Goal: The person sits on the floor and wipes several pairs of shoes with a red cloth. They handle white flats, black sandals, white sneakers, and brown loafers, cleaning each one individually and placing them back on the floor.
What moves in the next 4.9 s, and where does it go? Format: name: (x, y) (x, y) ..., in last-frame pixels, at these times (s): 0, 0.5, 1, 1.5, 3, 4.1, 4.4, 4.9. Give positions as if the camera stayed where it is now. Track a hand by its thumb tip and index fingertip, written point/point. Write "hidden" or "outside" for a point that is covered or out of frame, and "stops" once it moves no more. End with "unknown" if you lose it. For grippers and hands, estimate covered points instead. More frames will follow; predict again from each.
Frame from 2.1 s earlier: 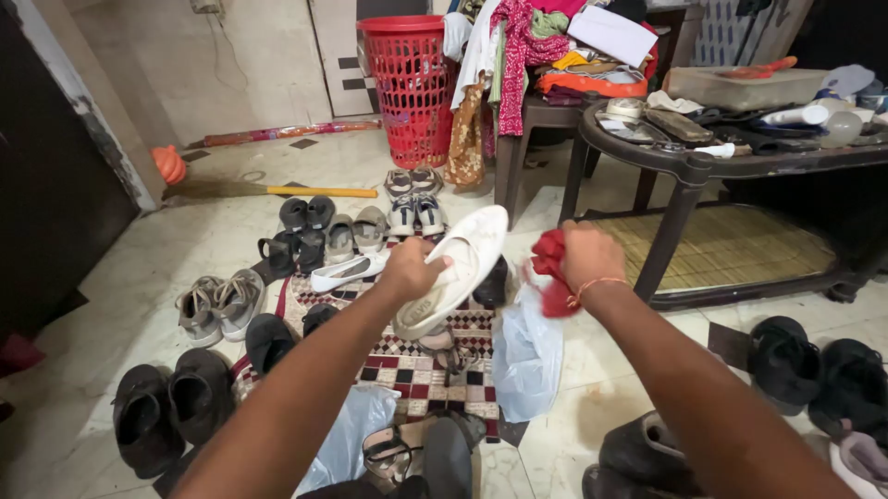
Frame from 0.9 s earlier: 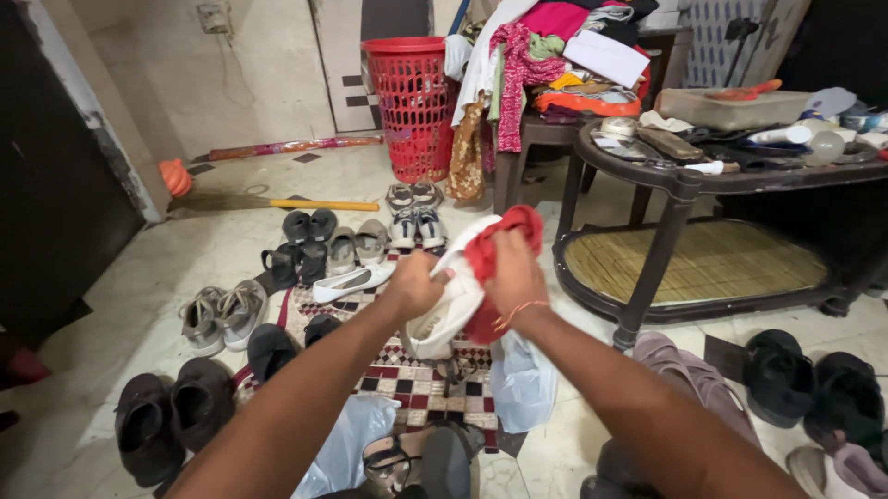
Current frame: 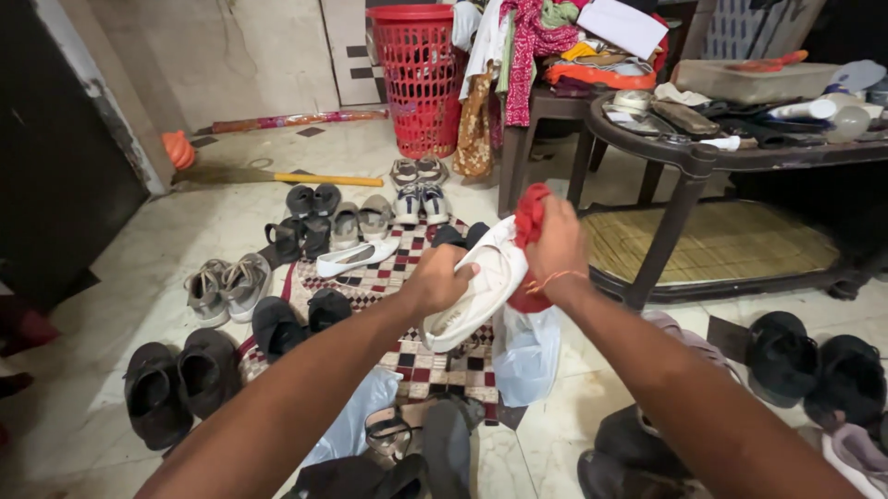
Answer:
white ballet flat: (479, 286) (472, 282) (458, 281) (470, 265) (398, 204) (412, 215) (419, 225) (472, 242)
red cloth: (531, 243) (524, 248) (500, 258) (526, 236) (442, 259) (464, 249) (446, 278) (485, 282)
left hand: (476, 267)/(474, 264) (471, 265)/(469, 265) (456, 263)/(452, 264) (465, 255)/(463, 256) (389, 205)/(375, 214) (404, 219)/(393, 228) (401, 224)/(388, 232) (470, 237)/(465, 242)
right hand: (534, 232)/(543, 204) (524, 229)/(532, 209) (501, 261)/(508, 224) (527, 233)/(530, 215) (404, 302)/(419, 279) (432, 266)/(441, 258) (454, 260)/(468, 260) (508, 239)/(512, 227)

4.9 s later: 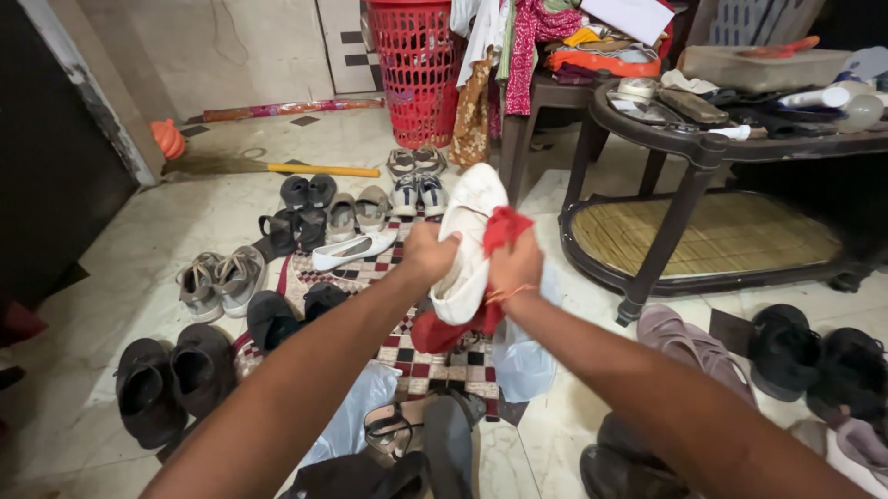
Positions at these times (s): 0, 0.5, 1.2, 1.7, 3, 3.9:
white ballet flat: (466, 243) (413, 208) (465, 240) (454, 243) (462, 286) (434, 205)
red cloth: (479, 284) (433, 318) (471, 304) (455, 306) (474, 322) (421, 344)
left hand: (463, 237)/(458, 242) (401, 211)/(394, 220) (460, 235)/(453, 238) (445, 237)/(441, 233) (458, 264)/(448, 262) (417, 199)/(414, 204)
right hand: (503, 240)/(507, 227) (444, 283)/(449, 283) (495, 253)/(504, 239) (465, 245)/(480, 246) (477, 261)/(481, 234) (448, 301)/(446, 297)

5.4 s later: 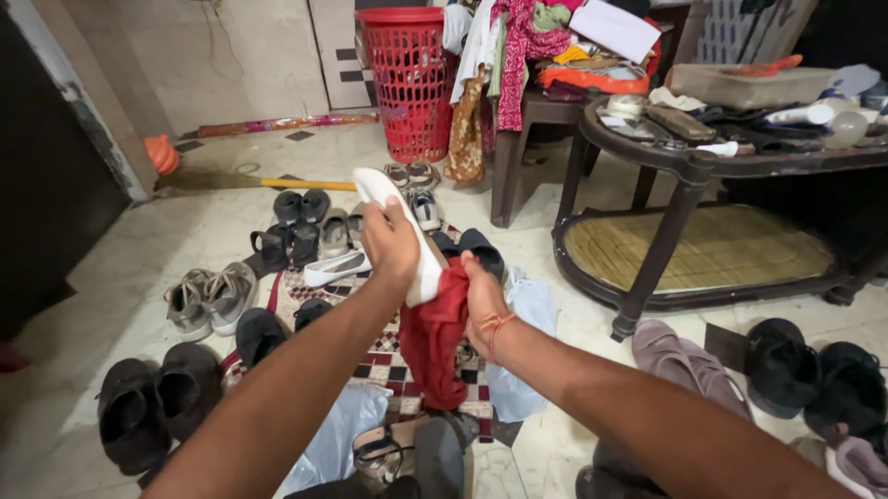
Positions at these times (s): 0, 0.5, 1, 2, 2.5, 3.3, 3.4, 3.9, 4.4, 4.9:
white ballet flat: (405, 236) (381, 231) (411, 239) (467, 237) (489, 222) (586, 211) (622, 220) (799, 335) outside outside
red cloth: (436, 333) (449, 335) (453, 337) (481, 371) stops
left hand: (395, 199)/(393, 213) (398, 201)/(387, 219) (425, 220)/(419, 238) (450, 255)/(461, 243) (455, 246)/(431, 189) (536, 214)/(512, 185) (568, 215)/(545, 189) (715, 317)/(694, 280) outside/(872, 431) outside
right hand: (466, 251)/(439, 260) (464, 268)/(469, 275) (444, 297)/(439, 288) (482, 271)/(502, 241) (549, 207)/(541, 210) (672, 225)/(667, 222) (706, 239)/(703, 237) (885, 363)/(881, 368) outside outside

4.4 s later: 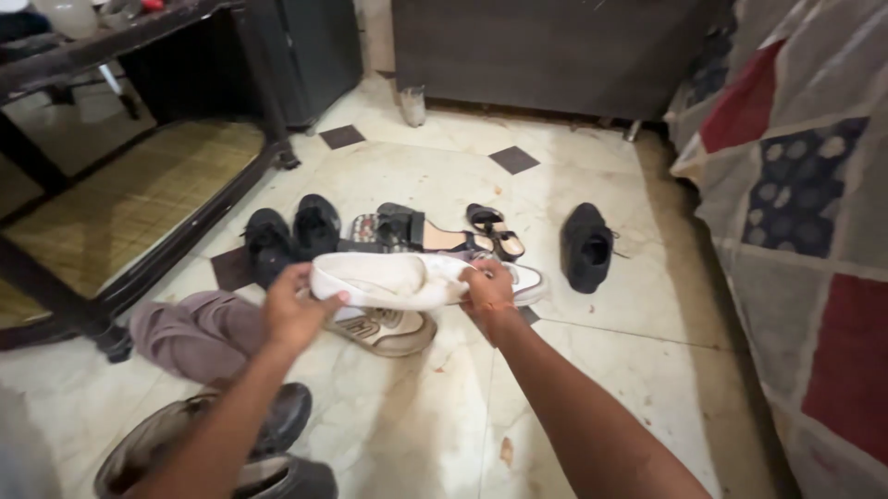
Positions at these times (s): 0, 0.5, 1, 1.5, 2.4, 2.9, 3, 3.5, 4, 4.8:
white ballet flat: (393, 280) (503, 328) (539, 338) (548, 348) (548, 348) hidden hidden hidden hidden hidden
left hand: (341, 294)/(315, 268) (464, 379)/(434, 319) (488, 412)/(472, 357) (393, 364)/(390, 344) outside outside outside outside outside outside
right hand: (461, 276)/(467, 265) (528, 376)/(554, 336) (552, 374)/(572, 345) (566, 372)/(574, 349) outside outside outside outside outside outside

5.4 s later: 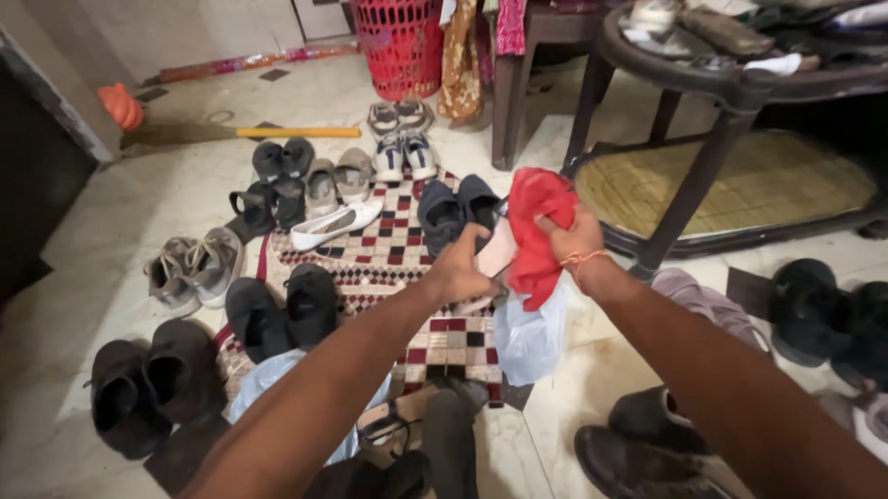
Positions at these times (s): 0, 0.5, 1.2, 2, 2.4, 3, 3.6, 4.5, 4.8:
red cloth: (538, 233) (535, 189) (519, 202) (525, 204) (546, 181) (537, 200) (542, 193) (681, 166) (544, 164)
black strap sandal with beige insole: (494, 255) (511, 243) (502, 244) (499, 234) (515, 243) (506, 231) (506, 231) (493, 209) (496, 212)
left hand: (495, 289)/(485, 235) (523, 248)/(511, 238) (522, 247)/(511, 221) (513, 246)/(504, 223) (529, 255)/(502, 237) (512, 245)/(494, 225) (514, 241)/(495, 219) (500, 229)/(477, 206) (505, 232)/(479, 217)
right hand: (536, 215)/(540, 206) (549, 215)/(544, 162) (537, 241)/(495, 182) (560, 238)/(526, 191) (546, 208)/(567, 133) (538, 167)/(556, 139) (540, 161)/(557, 143) (687, 127)/(724, 121) (530, 152)/(547, 126)

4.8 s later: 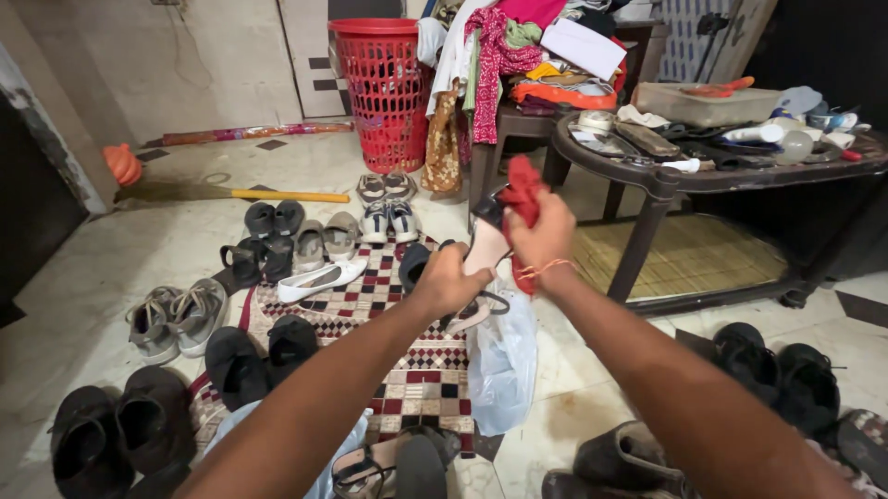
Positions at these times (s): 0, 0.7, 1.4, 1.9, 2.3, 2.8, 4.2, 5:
red cloth: (523, 215) (524, 239) (547, 273) (534, 221) (516, 233) (518, 223) (538, 253) (583, 273)
black strap sandal with beige insole: (486, 252) (473, 274) (477, 264) (488, 280) (478, 274) (485, 274) (489, 273) (482, 249)
left hand: (491, 273)/(469, 263) (479, 294)/(456, 284) (481, 284)/(464, 275) (498, 294)/(478, 284) (484, 282)/(471, 262) (495, 269)/(477, 267) (489, 297)/(471, 280) (484, 271)/(466, 260)
right hand: (511, 211)/(524, 192) (502, 233)/(506, 230) (565, 226)/(569, 242) (508, 257)/(521, 229) (490, 264)/(501, 256) (496, 250)/(517, 240) (537, 196)/(523, 212) (571, 259)/(590, 225)

